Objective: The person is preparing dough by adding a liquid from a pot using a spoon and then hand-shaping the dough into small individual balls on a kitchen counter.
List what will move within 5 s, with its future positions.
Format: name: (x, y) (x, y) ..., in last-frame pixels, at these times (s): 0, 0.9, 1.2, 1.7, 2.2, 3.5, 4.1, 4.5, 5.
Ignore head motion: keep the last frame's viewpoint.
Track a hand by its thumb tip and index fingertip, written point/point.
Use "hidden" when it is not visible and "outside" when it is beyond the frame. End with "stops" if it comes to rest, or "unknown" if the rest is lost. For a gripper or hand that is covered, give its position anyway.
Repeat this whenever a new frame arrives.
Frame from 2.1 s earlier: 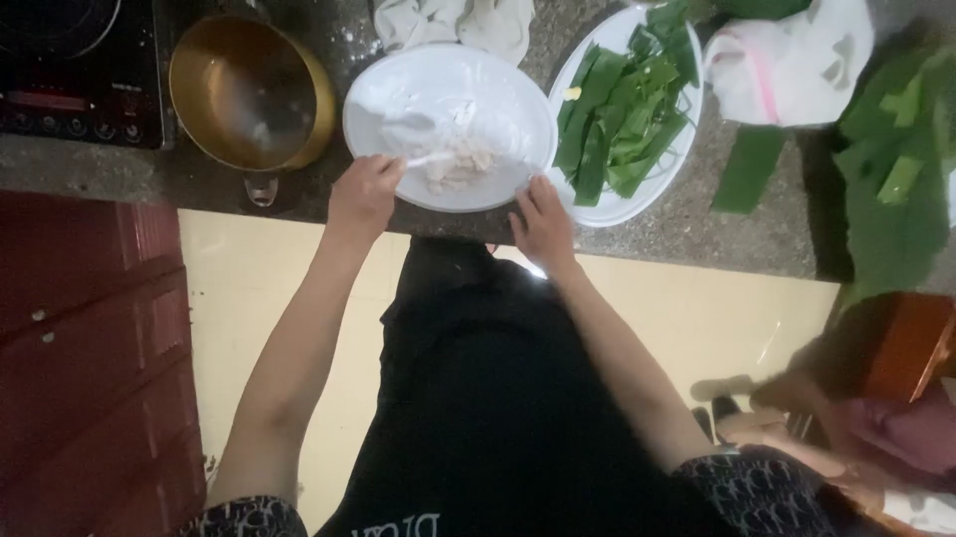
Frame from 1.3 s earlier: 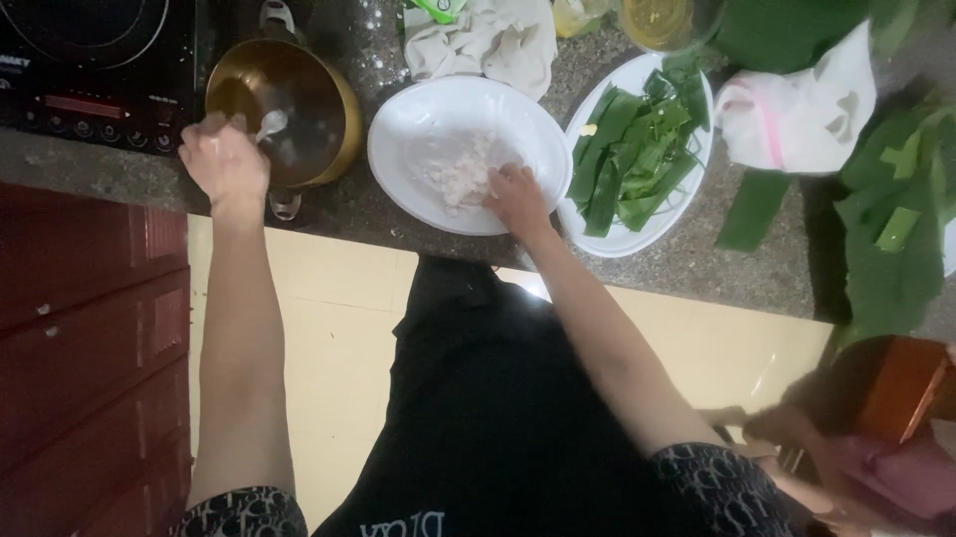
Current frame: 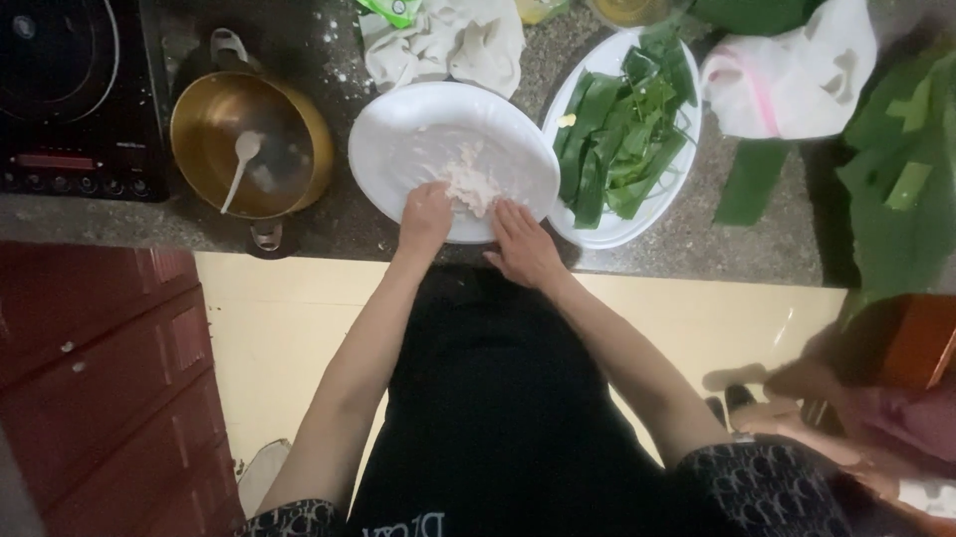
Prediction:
lump of white dough: (469, 185) (454, 166) (458, 174) (466, 179) (468, 180) (464, 170) (464, 164) (470, 168) (463, 163)
left hand: (452, 192)/(447, 187) (473, 193)/(421, 142) (476, 196)/(455, 163) (472, 185)/(464, 178) (479, 226)/(473, 180) (458, 171)/(455, 164) (490, 211)/(478, 167) (478, 196)/(469, 163) (431, 188)/(417, 171)
right hand: (486, 255)/(491, 212) (483, 250)/(469, 207) (483, 234)/(474, 203) (483, 233)/(478, 199) (480, 227)/(477, 178) (485, 191)/(474, 184) (493, 215)/(479, 184) (493, 206)/(493, 199) (479, 191)/(489, 186)

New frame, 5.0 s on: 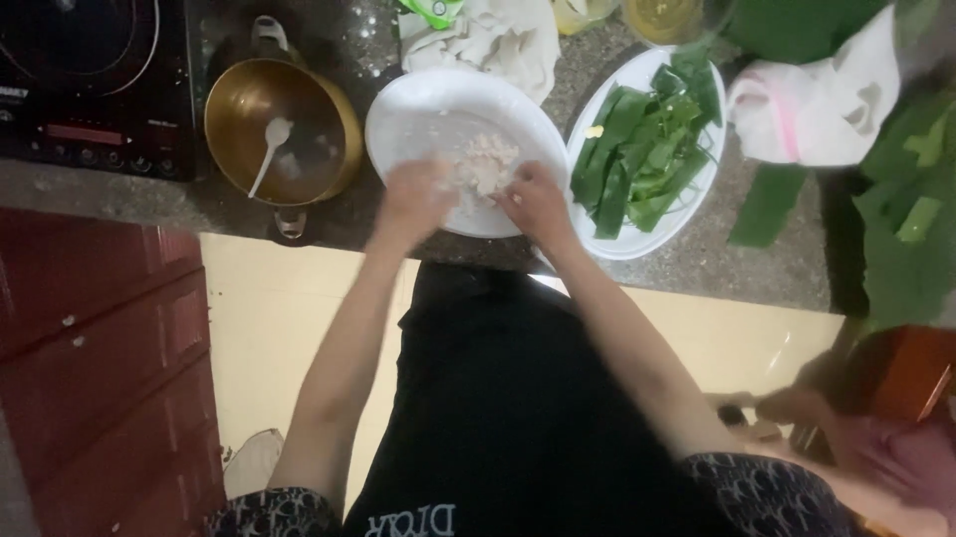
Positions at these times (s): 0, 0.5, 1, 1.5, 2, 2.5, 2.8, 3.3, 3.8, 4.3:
white plastic spoon: (267, 155) (273, 151) (272, 146) (266, 134) (287, 139) (419, 183) (446, 173) (363, 150) (250, 164) (239, 163)
left hand: (454, 188)/(442, 170) (259, 151)/(249, 178) (262, 146)/(256, 160) (242, 134)/(248, 155) (275, 162)/(275, 153) (408, 184)/(401, 194) (428, 177)/(424, 184) (344, 169)/(349, 177) (227, 177)/(239, 174) (418, 210)/(415, 179)
right hand: (499, 194)/(508, 189) (493, 208)/(494, 158) (495, 193)/(491, 180) (501, 232)/(513, 200) (509, 222)/(515, 194) (510, 206)/(525, 171) (537, 217)/(561, 191) (521, 214)/(536, 186) (506, 198)/(515, 200) (504, 196)/(522, 185)

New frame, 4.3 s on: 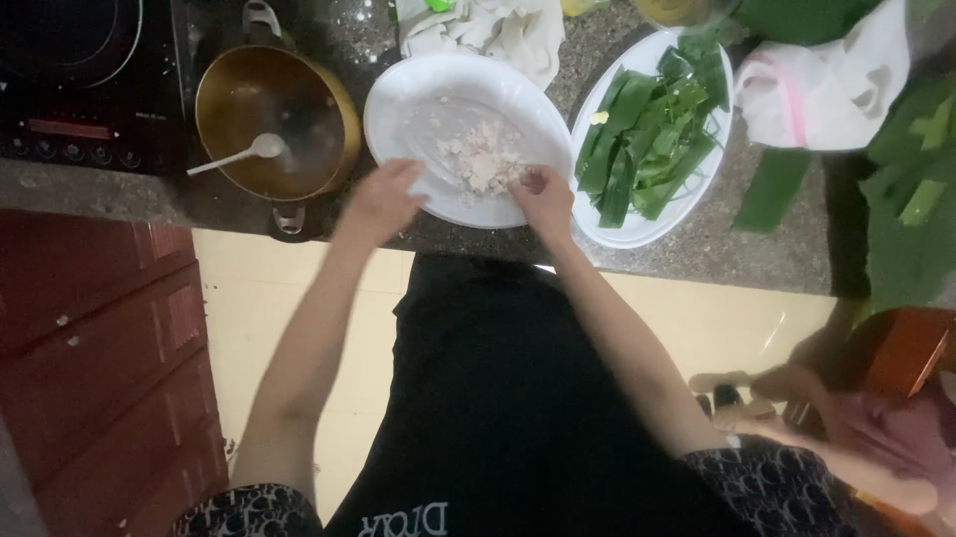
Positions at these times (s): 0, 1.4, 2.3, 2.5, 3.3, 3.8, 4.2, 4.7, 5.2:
lump of white dough: (485, 160) (484, 146) (485, 147) (489, 154) (481, 172) (494, 176) (501, 174) (483, 152) (496, 155)
left hand: (424, 201)/(420, 169) (491, 199)/(495, 178) (482, 151)/(475, 157) (476, 162)/(484, 141) (479, 174)/(477, 154) (496, 171)/(500, 149) (523, 207)/(510, 150) (462, 177)/(436, 108) (484, 163)/(489, 136)
right hand: (511, 184)/(528, 172) (508, 185)/(495, 151) (503, 185)/(487, 146) (496, 189)/(499, 138) (489, 173)/(494, 154) (499, 200)/(499, 163) (518, 210)/(523, 179) (503, 196)/(494, 158) (516, 209)/(500, 168)

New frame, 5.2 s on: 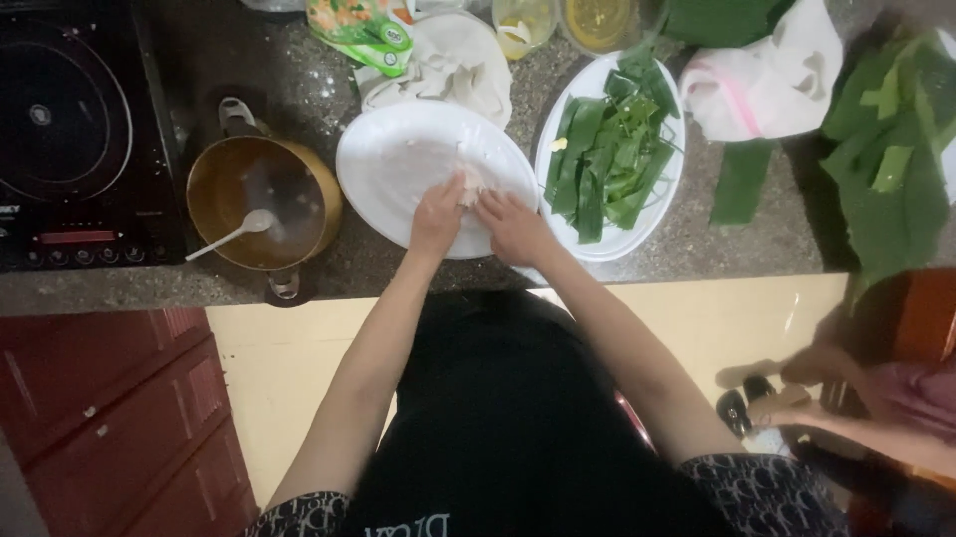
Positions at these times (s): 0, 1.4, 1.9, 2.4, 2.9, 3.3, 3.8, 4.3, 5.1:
left hand: (461, 201)/(461, 176) (466, 197)/(468, 189) (472, 228)/(477, 200) (477, 240)/(444, 200) (457, 219)/(442, 209) (445, 192)/(443, 197) (481, 226)/(485, 192) (465, 199)/(458, 181) (485, 253)/(484, 200)
right hand: (496, 239)/(475, 204) (489, 251)/(490, 219) (489, 239)/(485, 210) (484, 235)/(497, 202) (510, 223)/(525, 205) (509, 220)/(518, 204) (499, 245)/(493, 200) (490, 231)/(493, 187) (484, 243)/(478, 194)

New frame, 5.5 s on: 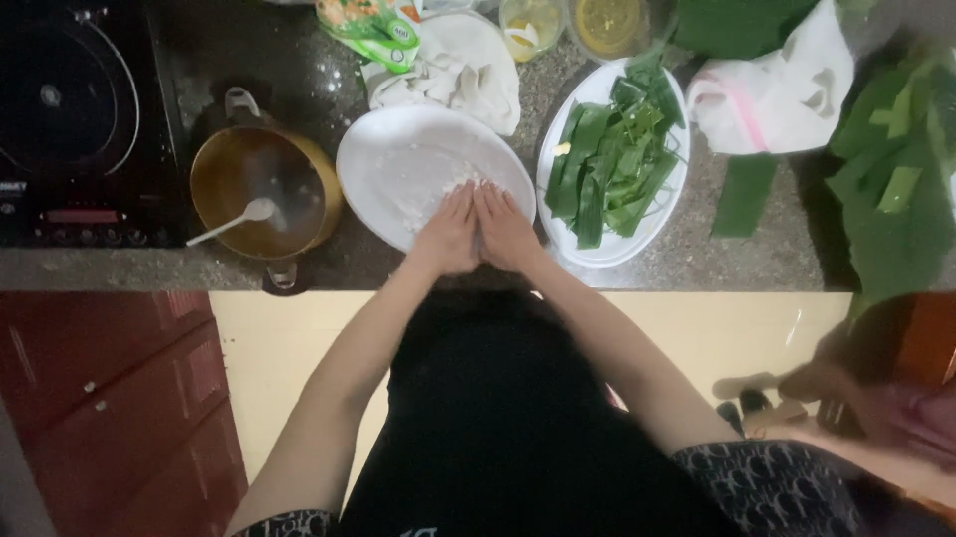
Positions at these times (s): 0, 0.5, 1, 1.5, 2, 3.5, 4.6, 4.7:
left hand: (483, 258)/(481, 194) (478, 222)/(457, 180) (479, 212)/(466, 179) (476, 206)/(474, 201) (459, 203)/(456, 181) (471, 200)/(457, 175) (477, 198)/(459, 161) (498, 223)/(472, 167)
right hand: (484, 237)/(474, 193) (489, 262)/(485, 245) (506, 258)/(494, 243) (496, 258)/(497, 237) (475, 215)/(476, 181) (487, 255)/(487, 217) (498, 263)/(490, 232) (497, 261)/(488, 231)

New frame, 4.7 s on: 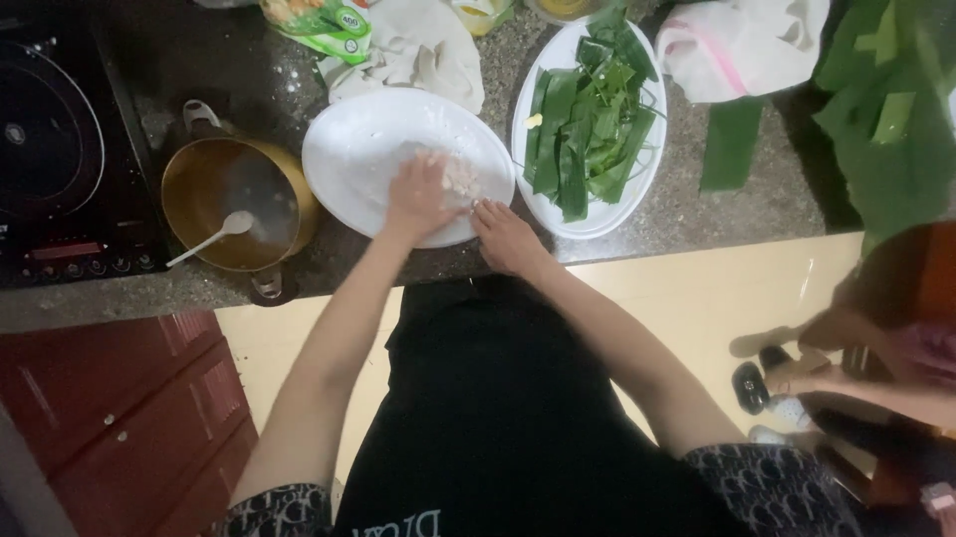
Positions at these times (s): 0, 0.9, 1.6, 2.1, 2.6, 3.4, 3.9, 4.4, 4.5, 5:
lump of white dough: (453, 179) (439, 163) (417, 197) (425, 201) (428, 204) (408, 192) (473, 179) (469, 179) (456, 181) (440, 172)
left hand: (478, 206)/(445, 152) (450, 161)/(440, 157) (432, 204)/(438, 192) (404, 198)/(400, 166) (387, 179)/(393, 158) (402, 183)/(389, 114) (432, 226)/(393, 194) (378, 186)/(379, 182) (404, 174)/(406, 174) (453, 168)/(443, 146)
right hand: (484, 246)/(471, 216) (477, 204)/(479, 195) (438, 151)/(412, 173) (414, 151)/(428, 174) (419, 158)/(420, 187) (410, 141)/(396, 168) (471, 123)/(480, 153) (497, 132)/(458, 155) (487, 137)/(441, 161) (459, 135)/(408, 143)

